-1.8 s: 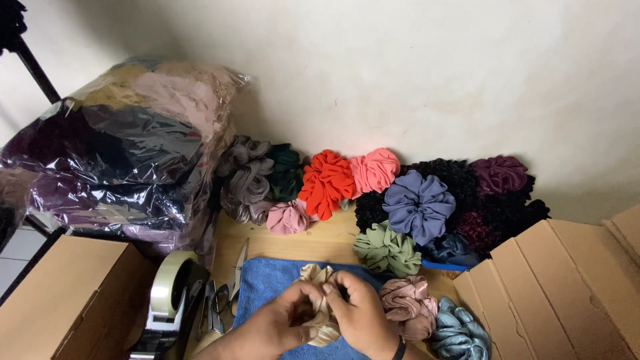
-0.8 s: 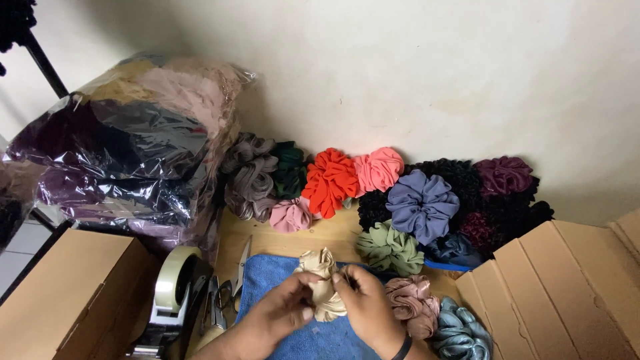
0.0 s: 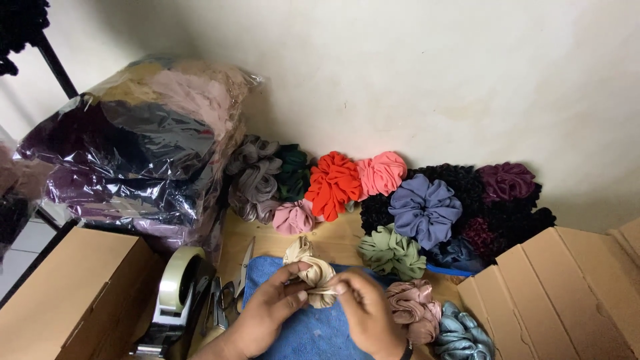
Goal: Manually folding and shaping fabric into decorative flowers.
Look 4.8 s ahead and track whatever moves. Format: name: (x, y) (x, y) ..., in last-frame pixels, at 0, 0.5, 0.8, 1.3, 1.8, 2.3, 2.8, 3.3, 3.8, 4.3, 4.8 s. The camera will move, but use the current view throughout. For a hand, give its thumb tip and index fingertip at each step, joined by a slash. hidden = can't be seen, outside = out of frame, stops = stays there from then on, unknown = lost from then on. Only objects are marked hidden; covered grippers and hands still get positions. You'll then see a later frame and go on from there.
beige satin scrunchie: (312, 274) (303, 291) (312, 305) (313, 290) (319, 296) (320, 298) (323, 301) (325, 291) (324, 307) (319, 311) (317, 319)
black thread snips: (348, 295) (345, 303) (359, 289) (378, 269) hidden hidden hidden hidden hidden hidden hidden
left hand: (306, 295)/(311, 267) (305, 290)/(304, 269) (306, 305)/(308, 275) (280, 289)/(296, 273) (325, 316)/(331, 302) (303, 318)/(321, 311) (299, 316)/(317, 299) (315, 307)/(312, 299) (312, 317)/(316, 280) (312, 314)/(313, 303) (319, 315)/(319, 295)
right hand: (334, 287)/(327, 286) (325, 305)/(318, 293) (329, 301)/(316, 275) (362, 278)/(360, 267) (331, 297)/(327, 267) (318, 303)/(321, 272) (346, 288)/(337, 277) (329, 297)/(330, 270) (329, 300)/(328, 272) (332, 293)/(327, 280) (336, 302)/(327, 287)

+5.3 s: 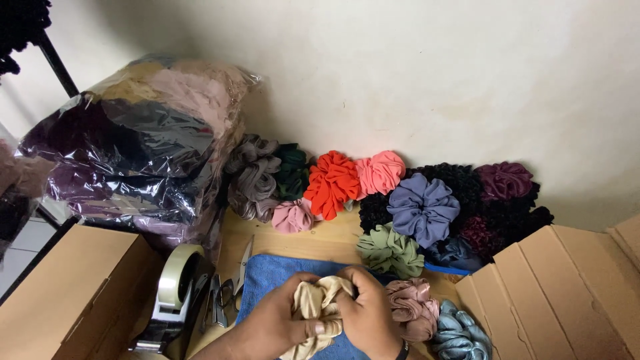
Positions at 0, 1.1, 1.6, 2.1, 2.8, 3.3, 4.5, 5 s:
beige satin scrunchie: (316, 312) (313, 314) (312, 292) (328, 306) (312, 280) (296, 297) (290, 303) (308, 288)
black thread snips: hidden hidden hidden hidden (365, 283) hidden hidden (346, 293)
left hand: (327, 324)/(322, 285) (310, 301)/(310, 289) (295, 294)/(287, 266) (322, 329)/(322, 308) (308, 329)/(317, 259) (266, 264)/(299, 262) (275, 288)/(312, 286) (309, 307)/(313, 304)
right hand: (339, 287)/(333, 286) (328, 305)/(324, 293) (343, 285)/(340, 270) (337, 293)/(336, 268) (345, 278)/(346, 260) outside/(335, 347) (310, 338)/(294, 327) (328, 300)/(319, 290)

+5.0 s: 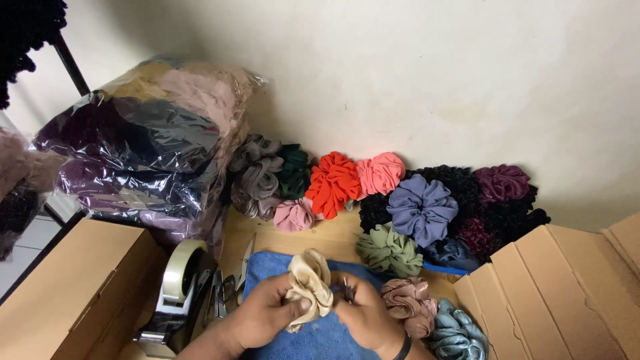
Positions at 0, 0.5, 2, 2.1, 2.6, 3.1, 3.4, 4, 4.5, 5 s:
beige satin scrunchie: (309, 286) (312, 284) (313, 276) (310, 272) (313, 275) (313, 282) stops
black thread snips: (346, 291) (344, 296) hidden hidden hidden (349, 292) (337, 307) (349, 290) (346, 298) (343, 305)
left hand: (310, 303)/(314, 301) (318, 309)/(315, 282) (318, 300)/(318, 310) (314, 303)/(319, 295) (311, 309)/(321, 269) (316, 311)/(313, 252) (319, 309)/(320, 265) (317, 300)/(318, 301) (315, 309)/(300, 243) (319, 304)/(317, 258)
right hand: (328, 298)/(320, 288) (320, 295)/(326, 302) (345, 284)/(330, 286) (335, 295)/(318, 289) (324, 294)/(310, 291) (333, 284)/(324, 279) (320, 305)/(311, 293) (338, 286)/(323, 273) (325, 294)/(313, 289) (322, 296)/(313, 299)

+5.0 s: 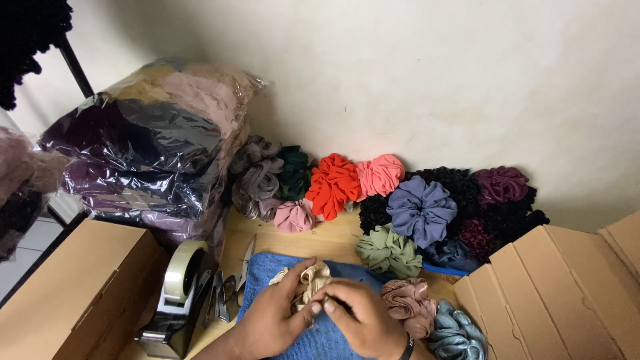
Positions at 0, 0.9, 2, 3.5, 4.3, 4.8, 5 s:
beige satin scrunchie: (311, 284) (307, 294) (308, 289) (309, 293) (310, 291) (307, 281) (313, 266)
black thread snips: (343, 305) (341, 287) (336, 286) (335, 288) (335, 292) (341, 284) (358, 271)
left hand: (319, 304)/(317, 259) (301, 298)/(312, 279) (301, 291)/(310, 287) (306, 294)/(314, 288) (308, 295)/(313, 280) (311, 291)/(310, 266) (319, 273)/(318, 261)
right hand: (322, 297)/(313, 299) (328, 284)/(316, 272) (322, 285)/(318, 272) (322, 287)/(320, 276) (317, 287)/(316, 275) (330, 280)/(326, 268) (349, 270)/(342, 259)

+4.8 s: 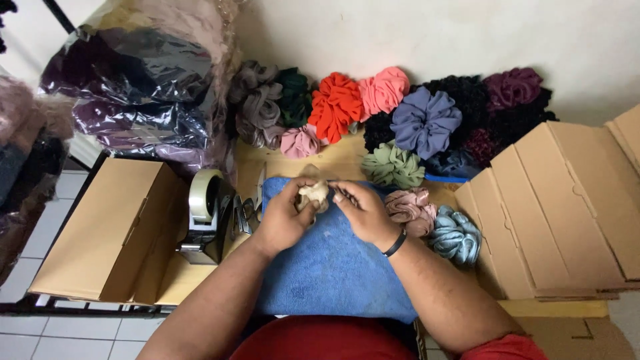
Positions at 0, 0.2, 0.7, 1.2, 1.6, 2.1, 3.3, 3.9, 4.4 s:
beige satin scrunchie: (315, 195) (319, 181) (321, 189) (326, 198) (320, 192) (325, 195) (327, 186) (330, 196) (329, 191)
black thread snips: (346, 195) (362, 183) (349, 191) (352, 197) stops
left hand: (319, 202)/(317, 181) (325, 186)/(323, 176) (325, 193)/(327, 171) (333, 209)/(336, 192) (334, 198)/(336, 198) (334, 210)/(339, 192) (335, 199)/(337, 191) (334, 214)/(334, 210) (334, 200)/(335, 198)
right hand: (335, 193)/(332, 183) (353, 183)/(346, 174) (342, 190)/(333, 180) (342, 193)/(340, 193) (340, 188)/(332, 191) (345, 190)/(334, 191) (343, 192)/(339, 194) (343, 192)/(339, 187) (340, 188)/(332, 190)

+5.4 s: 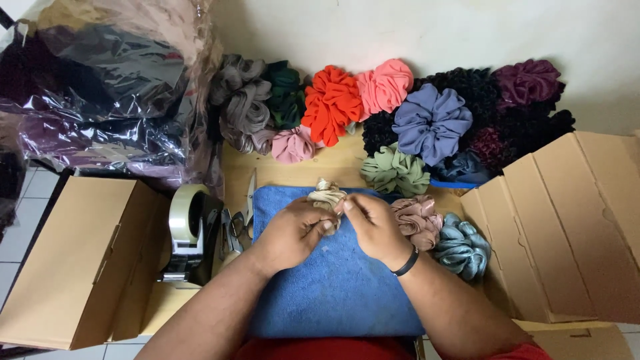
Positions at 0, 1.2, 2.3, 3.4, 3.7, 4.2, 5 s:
beige satin scrunchie: (326, 203) (327, 197) (330, 207) (331, 203) (328, 204) (327, 207) (306, 191)
black thread snips: hidden (364, 200) (355, 206) (356, 213) (355, 218) (357, 223) (352, 219)
left hand: (336, 222)/(339, 225) (336, 225)/(344, 220) (336, 226)/(343, 220) (333, 230)/(331, 219) (325, 214)/(337, 198) (329, 223)/(331, 181) (309, 205)/(306, 202)
right hand: (346, 198)/(334, 211) (348, 200)/(346, 194) (342, 201)/(341, 199) (335, 209)/(335, 209) (340, 220)/(329, 212) (338, 210)/(328, 218) (353, 199)/(336, 209)

